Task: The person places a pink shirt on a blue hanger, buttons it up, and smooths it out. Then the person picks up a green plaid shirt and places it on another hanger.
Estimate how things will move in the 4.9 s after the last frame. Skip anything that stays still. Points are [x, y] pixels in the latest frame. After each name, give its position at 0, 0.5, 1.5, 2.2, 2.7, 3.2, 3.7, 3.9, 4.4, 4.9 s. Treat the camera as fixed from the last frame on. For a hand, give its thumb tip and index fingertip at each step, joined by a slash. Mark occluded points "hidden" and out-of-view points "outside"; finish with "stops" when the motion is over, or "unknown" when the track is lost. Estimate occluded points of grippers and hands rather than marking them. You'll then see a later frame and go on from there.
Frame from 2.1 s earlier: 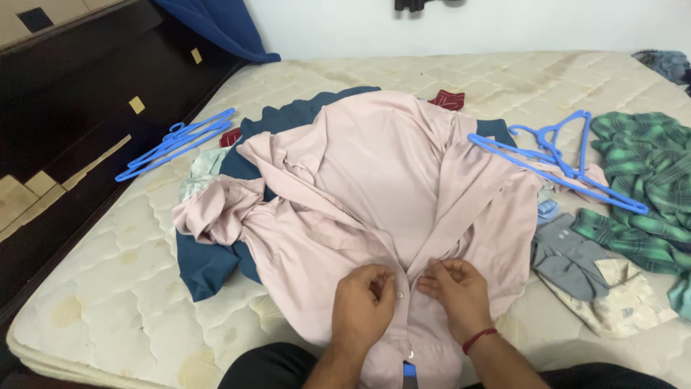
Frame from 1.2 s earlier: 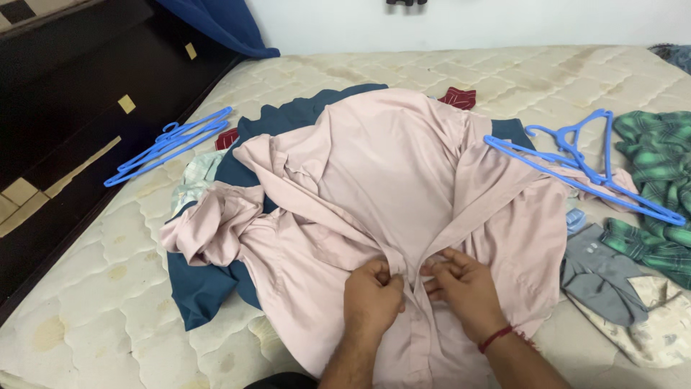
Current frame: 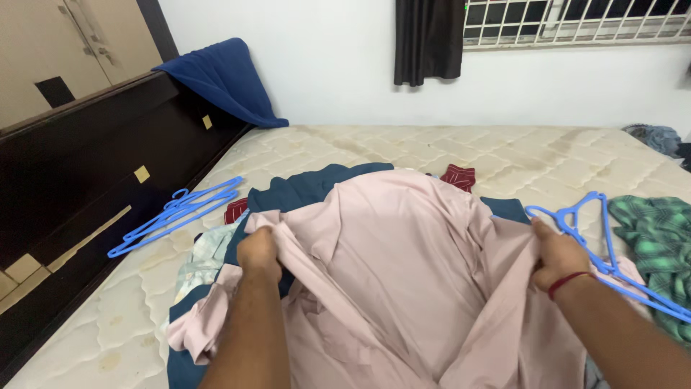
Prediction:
pink button-up shirt: [399, 303] [410, 291] [409, 305] [411, 311] [409, 291] [409, 291] [409, 291] [409, 291] [409, 291] [417, 292]
pair of blue plastic hangers: [596, 254] [596, 254] [596, 254] [596, 254] [596, 254] [587, 247] [599, 226] outside outside outside
left hand: [270, 226]/[273, 233] [330, 245]/[321, 236] [314, 354]/[304, 339] [372, 378]/[371, 356] [464, 319]/[460, 294] [453, 323]/[443, 289] [449, 327]/[440, 292] [452, 325]/[443, 291] [452, 325]/[443, 291] [462, 330]/[455, 292]
right hand: [534, 223]/[542, 234] [436, 235]/[436, 219] [580, 375]/outside outside [655, 321]/[674, 302] [622, 310]/[645, 267] [612, 288]/[628, 260] outside [653, 324]/outside [639, 239]/[637, 232]

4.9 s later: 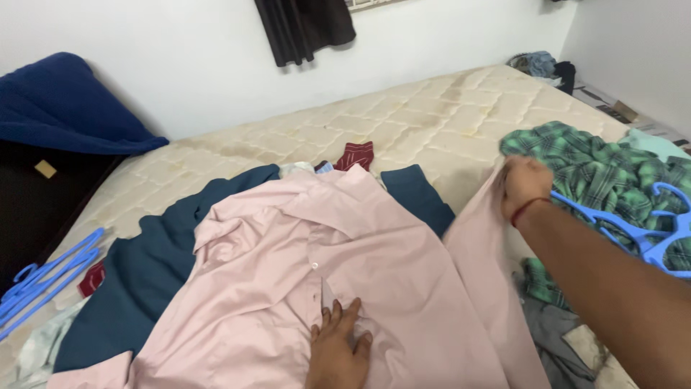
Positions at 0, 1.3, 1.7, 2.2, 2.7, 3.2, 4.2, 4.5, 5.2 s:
pink button-up shirt: [324, 303] [328, 328] [330, 312] [355, 297] [355, 287] [342, 287] [361, 283] [336, 301] [320, 335]
left hand: [367, 337]/[355, 295] outside outside outside outside outside outside outside/[35, 386] outside
right hand: [514, 181]/[511, 175] [590, 329]/[618, 301] outside/[321, 378] outside outside outside outside outside outside

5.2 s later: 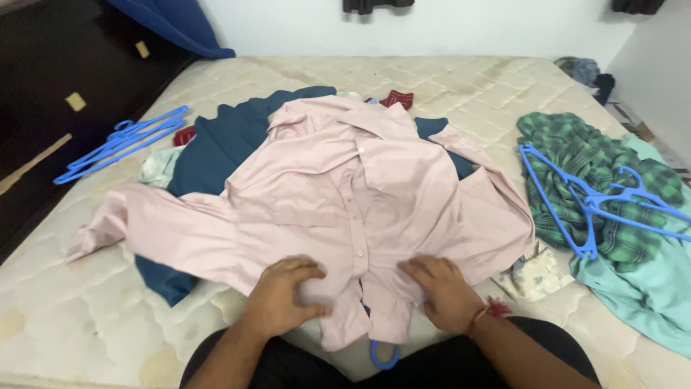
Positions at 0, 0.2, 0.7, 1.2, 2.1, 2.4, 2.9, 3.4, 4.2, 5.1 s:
pink button-up shirt: [351, 211] [365, 212] [354, 212] [363, 231] [366, 244] stops
single blue plastic hanger: [380, 346] [380, 346] [395, 332] [392, 315] outside stops
left hand: [318, 310]/[322, 274] [317, 313]/[330, 283] [318, 295]/[331, 281] [319, 352]/[318, 333] [371, 305]/[356, 282] [380, 305]/[360, 295] [369, 292]/[366, 291] [371, 292]/[368, 294] [369, 288]/[373, 289] [372, 290]/[374, 297]
right hand: [428, 305]/[401, 264] [435, 296]/[413, 263] [426, 292]/[418, 272] [480, 344]/[472, 322] [399, 316]/[394, 307] [393, 311]/[391, 307] [378, 300]/[377, 289] [377, 293]/[379, 292] stops

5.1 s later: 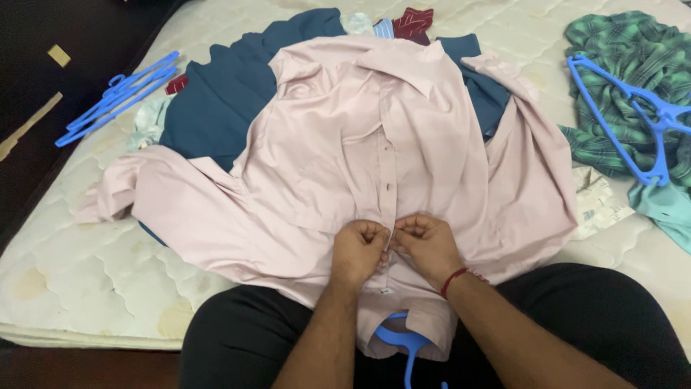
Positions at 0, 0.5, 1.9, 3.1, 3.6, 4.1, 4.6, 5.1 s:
pink button-up shirt: [373, 184] [378, 184] [371, 174] [369, 167] stops
left hand: [385, 230]/[388, 237] [386, 230]/[388, 234] [378, 182]/[374, 183] [383, 170]/[375, 181] [382, 170]/[383, 178] [385, 177]/[380, 186] [386, 181]/[389, 181] [388, 178]/[394, 167]
right hand: [396, 232]/[394, 228] [397, 228]/[399, 222] [403, 185]/[401, 180] [398, 175]/[392, 168] [403, 174]/[404, 170] [398, 174]/[396, 170] stops

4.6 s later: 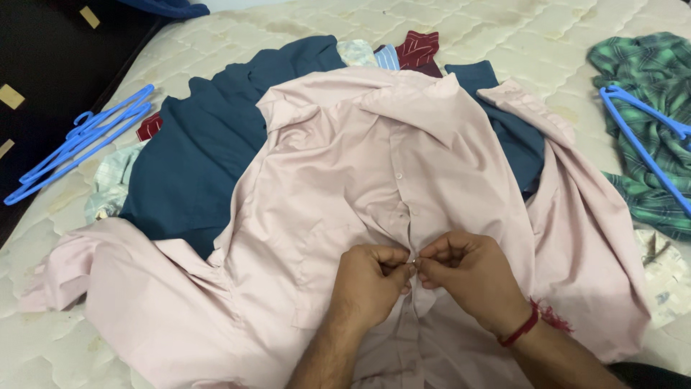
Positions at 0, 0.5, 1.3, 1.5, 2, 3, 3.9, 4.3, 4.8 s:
pink button-up shirt: [389, 243] [389, 242] [390, 241] [392, 239] [386, 256] [395, 281] [399, 265] [402, 295] [391, 274]
left hand: [413, 268]/[415, 265] [416, 266]/[422, 249] [409, 253]/[414, 253] [407, 254]/[412, 254] [414, 251]/[410, 254] [373, 340]/[372, 327] outside outside [419, 274]/[407, 247]
right hand: [424, 262]/[421, 258] [425, 257]/[422, 253] [426, 255]/[425, 240] [427, 255]/[429, 243] [425, 255]/[428, 246] [497, 332]/[488, 305] [499, 358]/[501, 357] outside [443, 254]/[439, 237]

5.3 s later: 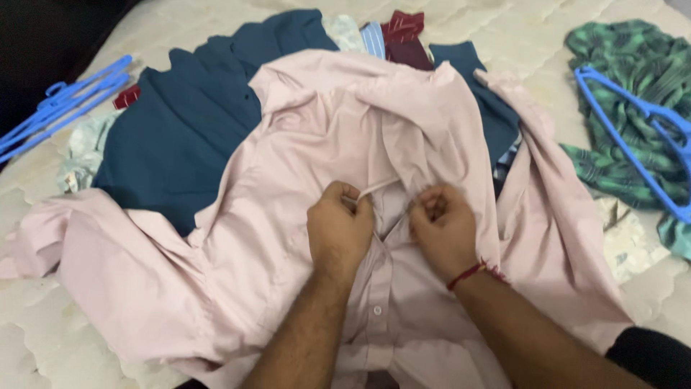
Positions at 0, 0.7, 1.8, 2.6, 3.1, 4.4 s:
pink button-up shirt: [362, 221] [364, 226] [380, 225] stops
left hand: [369, 194]/[362, 203] [375, 209]/[374, 224] [384, 229]/[383, 233] [386, 231]/[388, 233] [385, 227]/[386, 233] [387, 234]/[388, 237]
right hand: [412, 203]/[418, 199] [403, 219]/[411, 213] [405, 229]/[406, 230] [394, 234]/[391, 228] [406, 229]/[401, 223] [404, 232]/[397, 228]

